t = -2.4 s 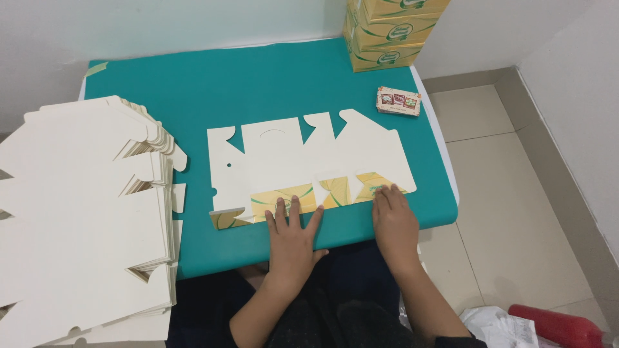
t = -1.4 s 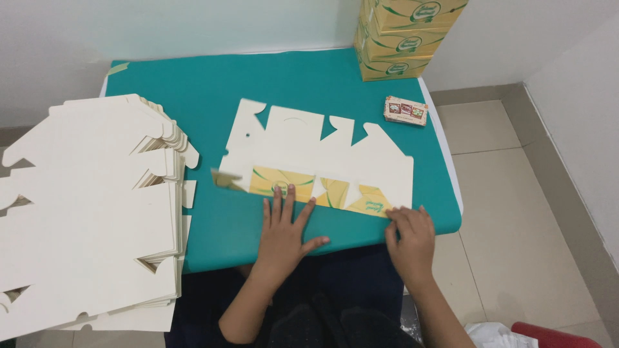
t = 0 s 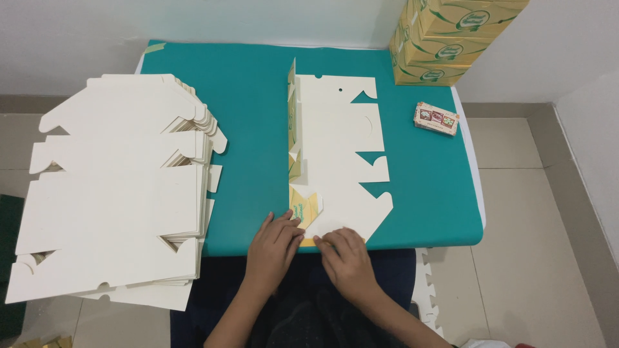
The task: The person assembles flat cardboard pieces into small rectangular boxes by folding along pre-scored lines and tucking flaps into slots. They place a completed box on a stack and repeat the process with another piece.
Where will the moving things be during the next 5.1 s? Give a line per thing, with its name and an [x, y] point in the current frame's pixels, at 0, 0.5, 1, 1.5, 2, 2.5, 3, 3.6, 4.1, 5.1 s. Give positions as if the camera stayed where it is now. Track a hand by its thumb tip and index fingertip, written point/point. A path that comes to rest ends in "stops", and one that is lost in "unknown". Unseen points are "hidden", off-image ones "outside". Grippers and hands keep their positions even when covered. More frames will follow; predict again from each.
yellow and white cardboard snack box: [335, 159] [335, 159] [337, 159] [337, 162] [330, 179] [346, 198] [350, 191] stops
left hand: [302, 237]/[302, 234] [301, 236]/[301, 235] [302, 236]/[301, 234] [355, 262]/[359, 238] [325, 266]/[332, 260] [260, 238]/[256, 209] [258, 219]/[247, 196] [267, 225]/[261, 209] [276, 226]/[260, 212] [307, 227]/[302, 205]
right hand: [321, 247]/[317, 238] [362, 243]/[355, 237] [315, 252]/[307, 241] [362, 235]/[359, 214] [354, 268]/[354, 221] [317, 246]/[305, 227] [295, 213]/[307, 200] [284, 214]/[279, 202] [306, 231]/[296, 218] [321, 250]/[311, 228]

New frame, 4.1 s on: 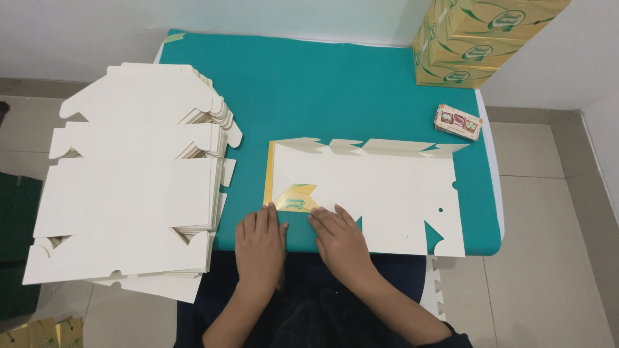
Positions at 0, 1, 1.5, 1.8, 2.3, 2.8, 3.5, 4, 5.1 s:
yellow and white cardboard snack box: [366, 191] [365, 188] [367, 189] [367, 188] [365, 188] [364, 187] [362, 187] [363, 179] [361, 178]
left hand: [287, 223]/[272, 208] [319, 226]/[315, 203] [323, 222]/[314, 203] [315, 228]/[328, 204] [335, 230]/[334, 202] [334, 227]/[332, 204] [340, 233]/[339, 211] [360, 237]/[343, 212] [417, 276]/[419, 225]
right hand: [318, 230]/[308, 216] [332, 250]/[324, 227] [351, 221]/[352, 195] [347, 202]/[359, 181] [341, 229]/[343, 207] [339, 235]/[341, 211] [378, 252]/[373, 229] [390, 206]/[393, 202] [417, 224]/[413, 211]

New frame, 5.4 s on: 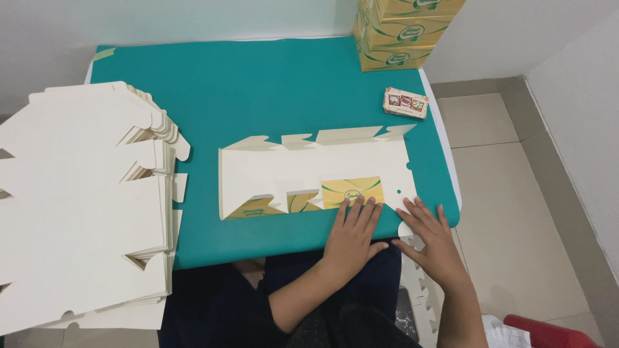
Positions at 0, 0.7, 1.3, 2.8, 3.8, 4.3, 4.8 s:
yellow and white cardboard snack box: [318, 174] [318, 174] [317, 174] [301, 135] [297, 137] [299, 130] [301, 129]
left hand: [388, 246]/[381, 206] [400, 242]/[387, 205] [385, 171]/[364, 131] [331, 162]/[344, 144] [278, 187]/[262, 172] [309, 163]/[304, 164] [307, 168]/[311, 158]
right hand: [394, 240]/[394, 209] [406, 195]/[408, 194] [418, 202]/[424, 189] [375, 160]/[379, 153] [357, 165]/[349, 153] stops

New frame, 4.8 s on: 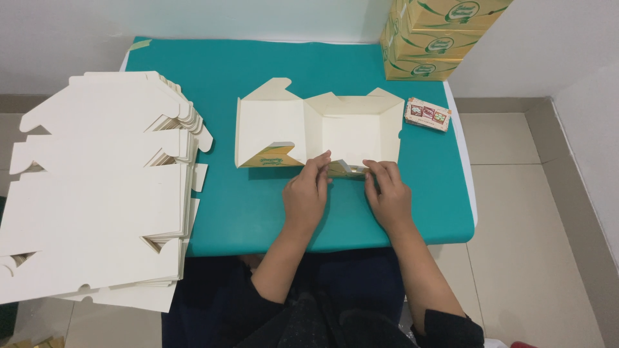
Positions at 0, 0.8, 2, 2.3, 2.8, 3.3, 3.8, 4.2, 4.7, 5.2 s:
yellow and white cardboard snack box: [321, 131] [320, 131] [322, 127] [324, 127] [308, 118] [309, 116] [320, 126] [340, 124] stops
left hand: [324, 170]/[329, 161] [331, 175]/[339, 165] [328, 175]/[332, 174] [327, 176]/[321, 176] [341, 199]/[310, 159] [290, 188]/[292, 180] [288, 170]/[282, 168] [301, 165]/[298, 160] [305, 172]/[302, 166] [307, 173]/[304, 168]
right hand: [370, 173]/[364, 163] [368, 176]/[362, 166] [409, 166]/[418, 148] [400, 166]/[402, 147] [351, 191]/[341, 185] [339, 170]/[323, 148] [340, 160]/[340, 159] [336, 163]/[337, 161] [337, 162]/[338, 160] [326, 167]/[323, 159]

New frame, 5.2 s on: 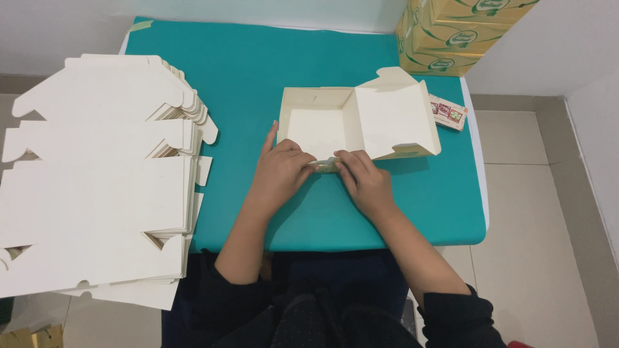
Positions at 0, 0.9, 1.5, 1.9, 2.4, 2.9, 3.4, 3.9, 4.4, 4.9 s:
yellow and white cardboard snack box: [357, 121] [361, 121] [354, 121] [353, 120] [350, 119] [351, 118] [351, 118] [337, 145] [341, 152] [347, 159]
left hand: [317, 168]/[313, 163] [320, 168]/[314, 165] [309, 163]/[303, 160] [306, 161]/[306, 161] [309, 164]/[308, 162] [317, 169]/[315, 168] [327, 175]/[322, 160] [276, 140]/[276, 123] [303, 155]/[306, 137] [296, 158]/[298, 119]
right hand: [337, 163]/[335, 155] [339, 167]/[330, 159] [330, 170]/[327, 156] [329, 171]/[325, 156] [330, 171]/[326, 156] [329, 173]/[325, 158] [332, 171]/[334, 165] [366, 167]/[363, 179] [407, 143]/[391, 149] [404, 141]/[400, 115]

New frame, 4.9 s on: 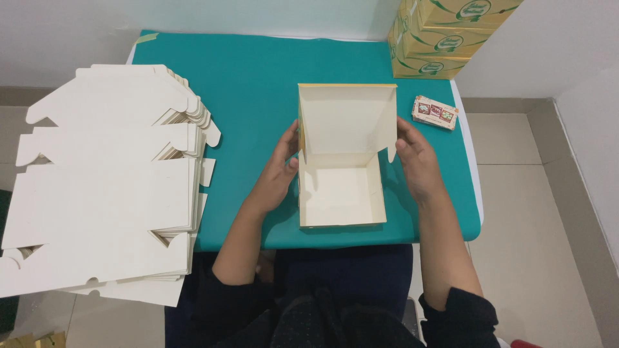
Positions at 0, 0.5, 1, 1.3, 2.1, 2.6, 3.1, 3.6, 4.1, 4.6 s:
yellow and white cardboard snack box: [345, 158] [348, 183] [347, 183] [347, 183] [345, 183] [346, 183] [347, 184] [342, 182] stops
left hand: [297, 155]/[298, 121] [314, 181]/[307, 135] [309, 179]/[310, 137] [306, 177]/[308, 136] [300, 195]/[299, 153] [302, 195]/[300, 158] [311, 231]/[315, 198] [307, 216]/[308, 206] [306, 217]/[305, 212] [304, 216]/[295, 181]
right hand: [398, 139]/[394, 116] [387, 187]/[389, 146] [387, 189]/[388, 149] [387, 188]/[388, 149] [381, 194]/[381, 166] [378, 195]/[379, 164] [393, 221]/[392, 176] [376, 211]/[375, 194] [391, 204]/[396, 202] [384, 202]/[391, 200]

